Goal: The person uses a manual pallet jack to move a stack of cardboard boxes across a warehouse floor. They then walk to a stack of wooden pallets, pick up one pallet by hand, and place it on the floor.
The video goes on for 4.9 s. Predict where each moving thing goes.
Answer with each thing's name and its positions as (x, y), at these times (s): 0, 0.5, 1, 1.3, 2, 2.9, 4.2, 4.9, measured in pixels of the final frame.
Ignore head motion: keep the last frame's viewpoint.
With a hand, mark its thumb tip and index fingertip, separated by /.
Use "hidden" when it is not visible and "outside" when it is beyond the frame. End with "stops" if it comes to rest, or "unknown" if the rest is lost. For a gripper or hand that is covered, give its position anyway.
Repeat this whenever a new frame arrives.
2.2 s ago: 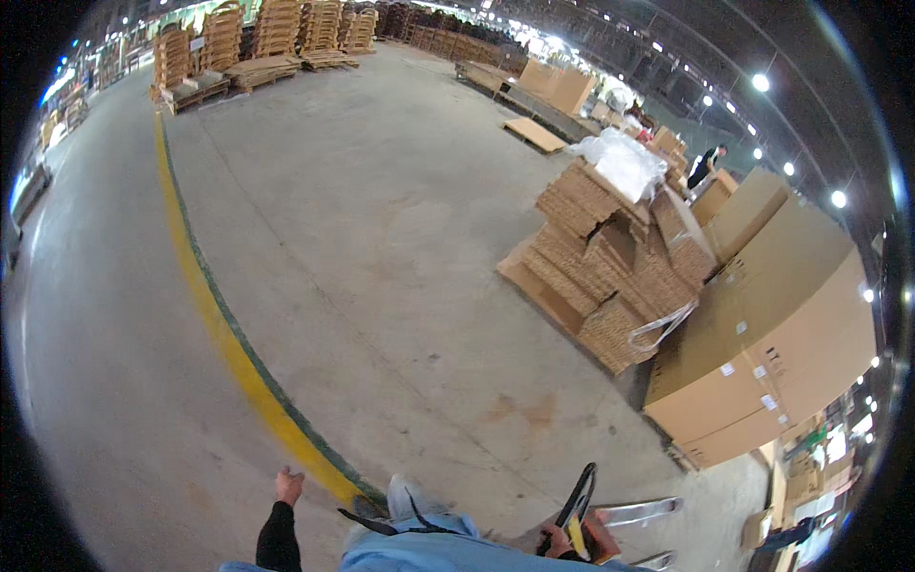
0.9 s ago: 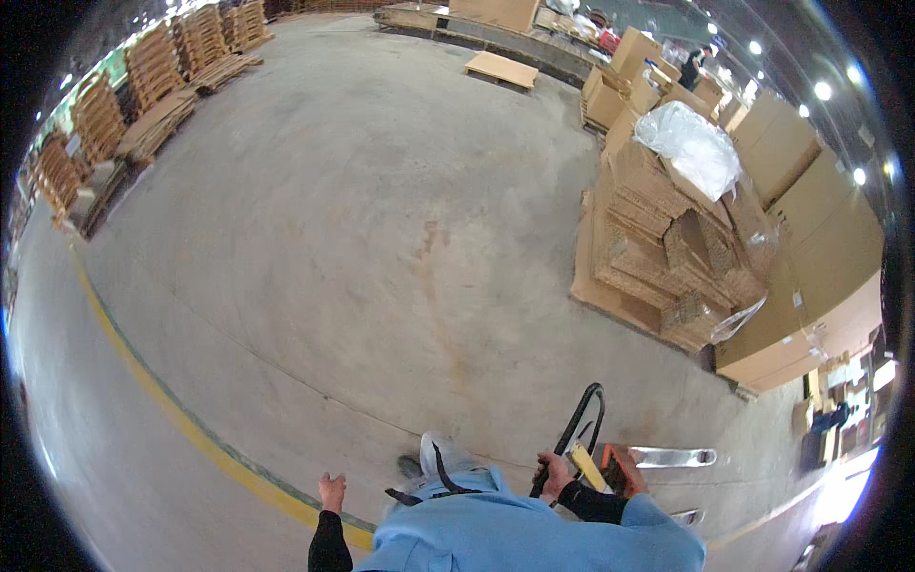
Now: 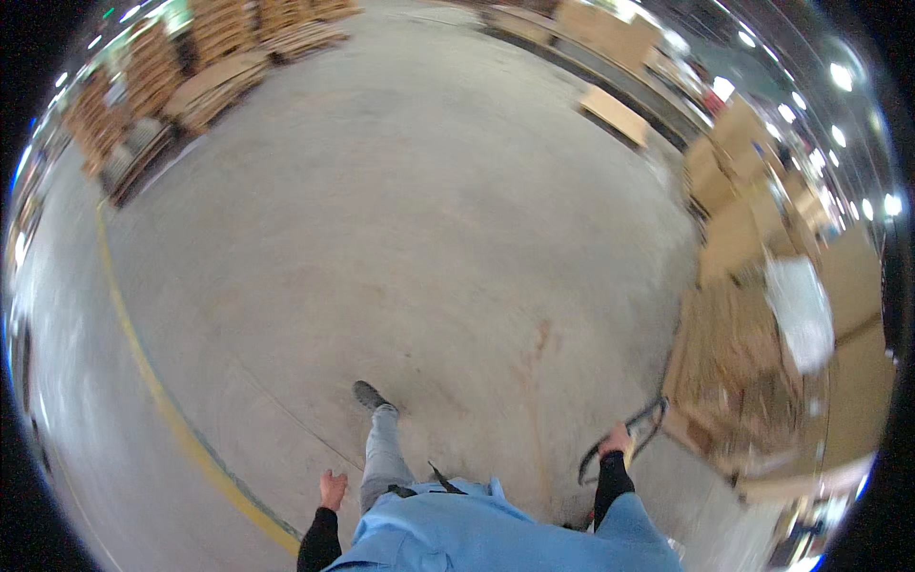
left hand: (347, 476)/(338, 471) (259, 349)/(253, 356) (201, 316)/(199, 328) (193, 297)/(193, 307) (119, 276)/(120, 291) (74, 253)/(74, 262) (54, 224)/(52, 231) (58, 208)/(57, 212)
right hand: (611, 426)/(615, 426) (468, 311)/(474, 315) (274, 186)/(279, 186) (218, 179)/(223, 182) (146, 188)/(151, 188) (112, 187)/(116, 187) (94, 185)/(102, 178) (98, 191)/(101, 188)

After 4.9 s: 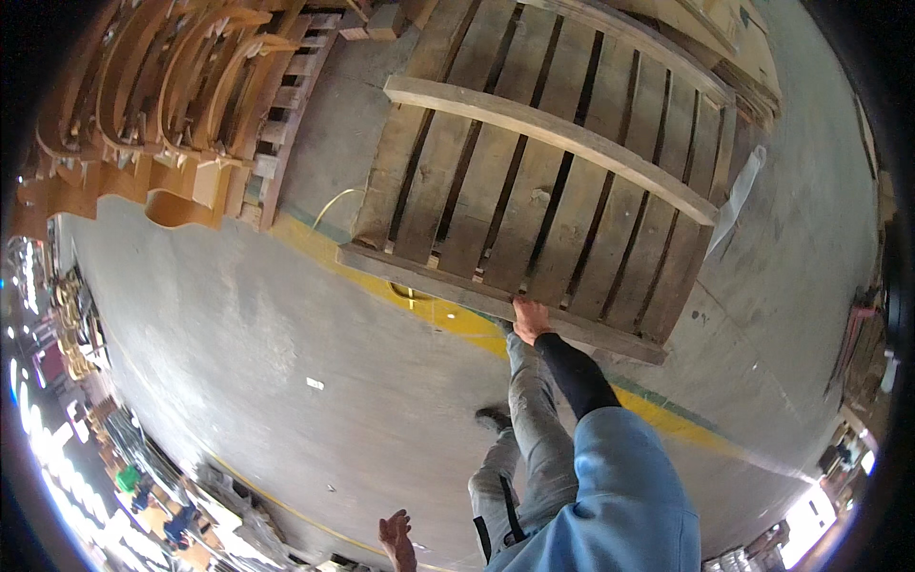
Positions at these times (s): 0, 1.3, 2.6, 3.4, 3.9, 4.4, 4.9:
grey wooden pallet: (543, 179) (489, 370) (501, 421) (667, 467) (745, 416) (808, 318) (831, 213)
left hand: (399, 516)/(389, 511) (381, 526)/(355, 488) (525, 513)/(528, 502) (702, 474)/(700, 459) (775, 412)/(773, 396) (837, 301)/(829, 284) (844, 175)/(839, 164)
right hand: (516, 319)/(516, 301) (616, 477)/(603, 454) (485, 394)/(482, 393) (635, 472)/(639, 463) (729, 428)/(730, 417) (802, 342)/(799, 333) (837, 261)/(832, 255)

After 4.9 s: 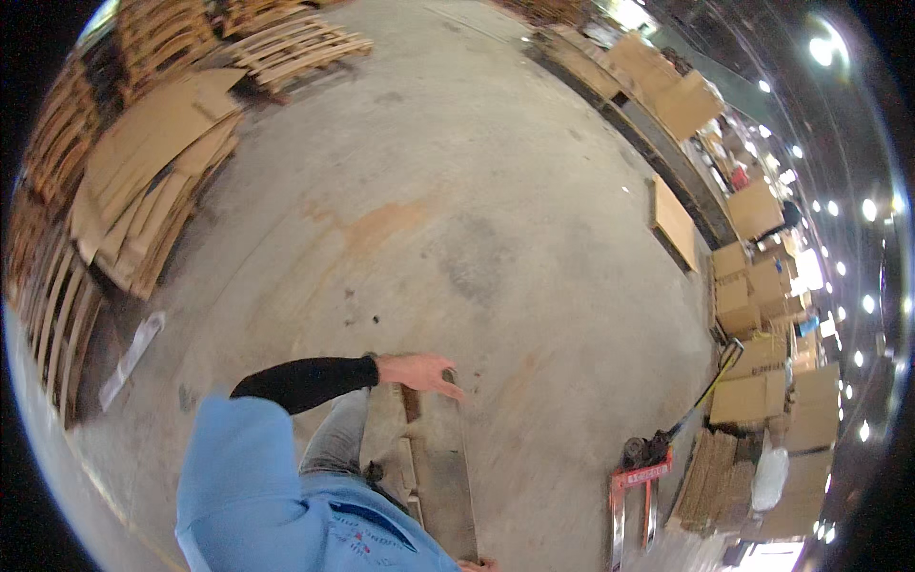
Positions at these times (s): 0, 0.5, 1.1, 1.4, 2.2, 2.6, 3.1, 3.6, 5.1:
grey wooden pallet: (436, 472) (488, 238) (504, 108) (506, 80) (502, 31) (499, 18) (501, 11) (506, 2) (532, 135)
left hand: (448, 405)/(457, 376) (501, 160)/(485, 164) (517, 73)/(507, 83) (520, 53)/(514, 61) (516, 20)/(512, 28) (512, 10)/(510, 17) (511, 3)/(509, 9) outside/(511, 1) (530, 26)/(525, 28)
right hand: (462, 543)/(460, 529) (522, 354)/(515, 346) (520, 155)/(519, 167) (513, 114)/(512, 123) (500, 37)/(500, 44) (496, 20)/(497, 29) (494, 12)/(497, 22) (502, 2)/(503, 9) (541, 37)/(542, 43)

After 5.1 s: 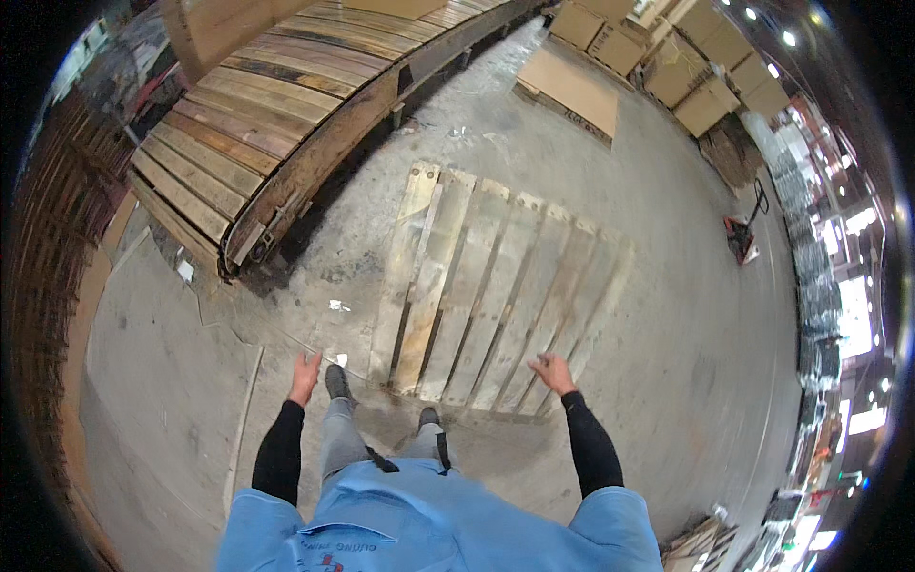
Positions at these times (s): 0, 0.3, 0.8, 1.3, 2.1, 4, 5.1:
left hand: (321, 354)/(302, 355) (283, 397)/(269, 394) (309, 303)/(298, 297) (287, 294)/(278, 287) (347, 150)/(338, 150) (380, 97)/(380, 99) (411, 114)/(407, 115)
right hand: (530, 365)/(540, 359) (461, 459)/(469, 460) (431, 415)/(439, 415) (423, 397)/(429, 403) (433, 287)/(436, 299) (389, 182)/(385, 193) (456, 153)/(455, 167)

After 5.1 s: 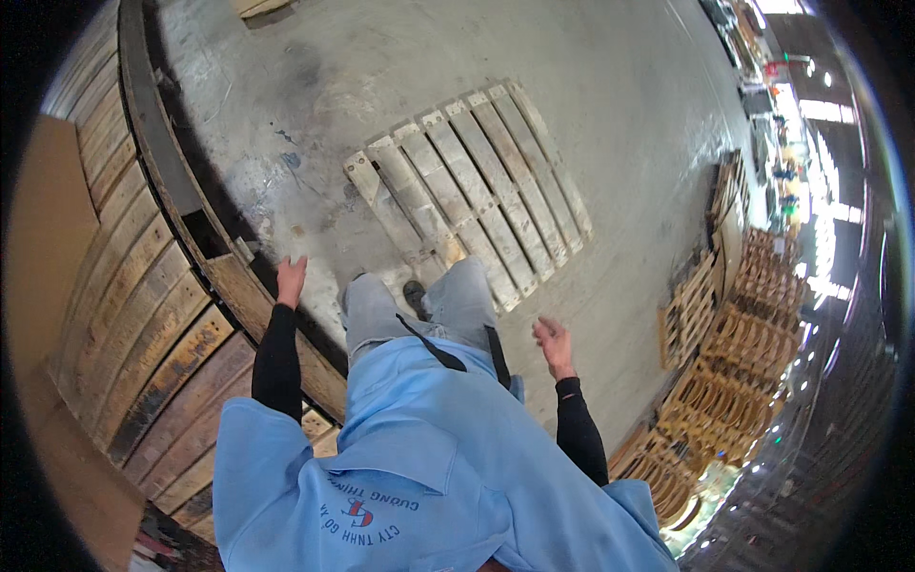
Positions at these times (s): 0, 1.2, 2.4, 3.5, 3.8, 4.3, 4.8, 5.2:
left hand: (303, 258)/(287, 254) (495, 297)/(488, 281) (672, 281)/(665, 268) (723, 203)/(718, 194) (723, 213)/(717, 204) (754, 201)/(751, 196) (749, 222)/(745, 214) (745, 230)/(739, 228)
right hand: (536, 326)/(536, 322) (499, 463)/(493, 463) (655, 349)/(650, 350) (723, 253)/(719, 254) (742, 247)/(738, 246) (731, 251)/(725, 251) (719, 243)/(712, 243) (742, 252)/(738, 251)

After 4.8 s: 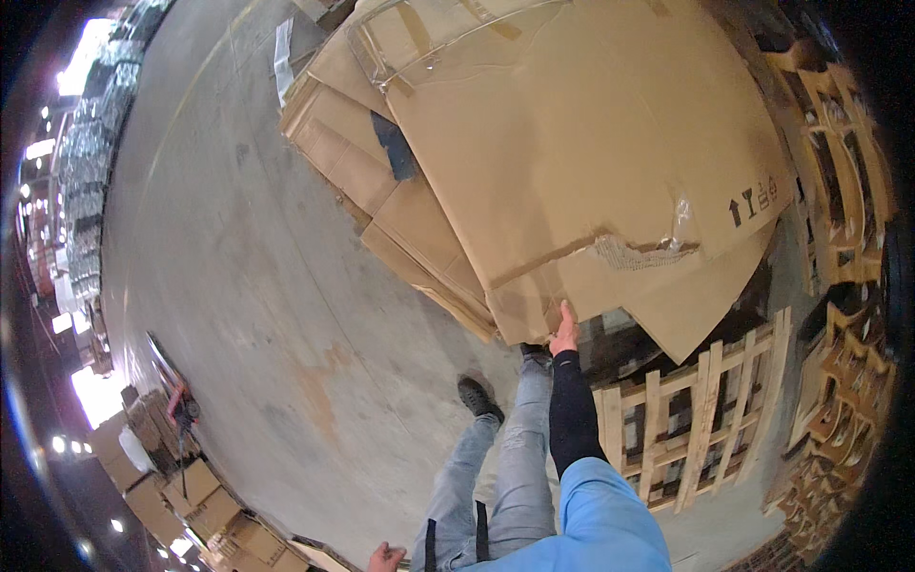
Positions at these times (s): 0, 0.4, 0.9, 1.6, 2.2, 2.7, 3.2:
flattened cardboard box: (579, 157) (564, 132) (622, 30) (687, 106) (615, 225) (677, 306) (685, 284)
left hand: (406, 556)/(392, 545) (465, 353)/(465, 349) outside/(607, 13) outside/(550, 262) (248, 356)/(300, 294) (309, 431)/(325, 391) (289, 389)/(323, 384)
right hand: (564, 305)/(564, 307) (615, 327)/(605, 314) (818, 271)/(793, 256) (815, 502)/(831, 426) (502, 512)/(506, 485) (633, 471)/(620, 444) unknown

